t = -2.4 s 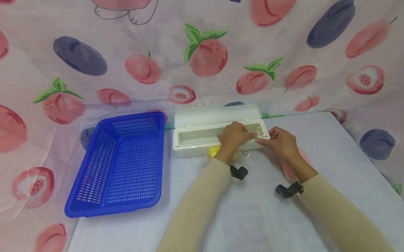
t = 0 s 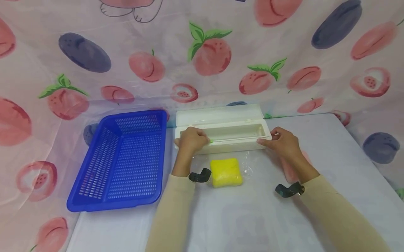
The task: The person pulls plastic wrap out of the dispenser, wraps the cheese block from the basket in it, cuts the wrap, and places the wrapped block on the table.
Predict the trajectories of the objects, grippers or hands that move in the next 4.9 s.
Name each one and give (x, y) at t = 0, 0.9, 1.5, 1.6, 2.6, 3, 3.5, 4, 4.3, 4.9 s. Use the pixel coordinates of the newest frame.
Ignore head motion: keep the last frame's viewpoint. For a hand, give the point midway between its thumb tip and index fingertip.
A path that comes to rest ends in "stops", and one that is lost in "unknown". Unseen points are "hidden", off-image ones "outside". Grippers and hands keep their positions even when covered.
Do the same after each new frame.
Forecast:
clear plastic wrap sheet: (227, 169) (227, 169) (227, 169) (227, 169) (226, 171) (225, 176) (222, 177) (225, 176) (226, 176) (222, 176)
small green slide cutter: (210, 141) (190, 144) (177, 146) (177, 146) (181, 143) stops
left hand: (209, 140) (193, 135) (178, 138) (178, 139) (196, 162) (193, 174) (191, 190) (221, 182) (218, 177) (221, 185)
right hand: (264, 139) (263, 139) (264, 139) (264, 138) (260, 150) (265, 162) (265, 176) (235, 177) (233, 175) (230, 178)

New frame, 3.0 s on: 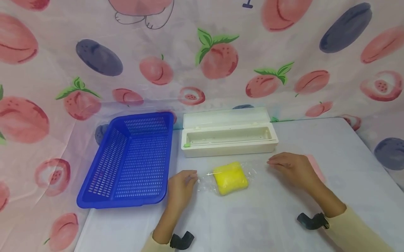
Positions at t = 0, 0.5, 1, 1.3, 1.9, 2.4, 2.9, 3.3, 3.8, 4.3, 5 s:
clear plastic wrap sheet: (231, 176) (229, 179) (231, 178) (231, 178) (227, 178) (231, 181) (234, 185) (235, 188) (234, 188) (232, 181) (231, 180)
left hand: (198, 175) (197, 192) (226, 184) (224, 179) (227, 187) (226, 184) (224, 182) (223, 191) (231, 208) (231, 203) (228, 188)
right hand: (271, 165) (271, 179) (241, 179) (239, 177) (236, 181) (238, 174) (241, 179) (241, 190) (243, 216) (238, 199) (236, 191)

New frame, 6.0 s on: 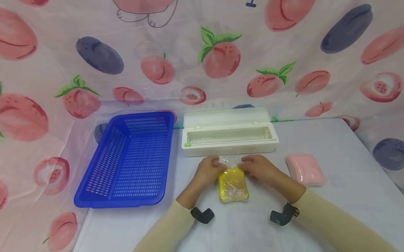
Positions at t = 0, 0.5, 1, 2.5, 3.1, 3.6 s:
yellow cheese block: (233, 185) (233, 185) (232, 187) (234, 195) (248, 177) (267, 167)
clear plastic wrap sheet: (232, 181) (233, 183) (233, 187) (234, 195) (248, 177) (267, 167)
left hand: (223, 162) (228, 167) (229, 187) (231, 190) (238, 171) (260, 165)
right hand: (240, 162) (234, 168) (237, 190) (239, 184) (256, 168) (278, 164)

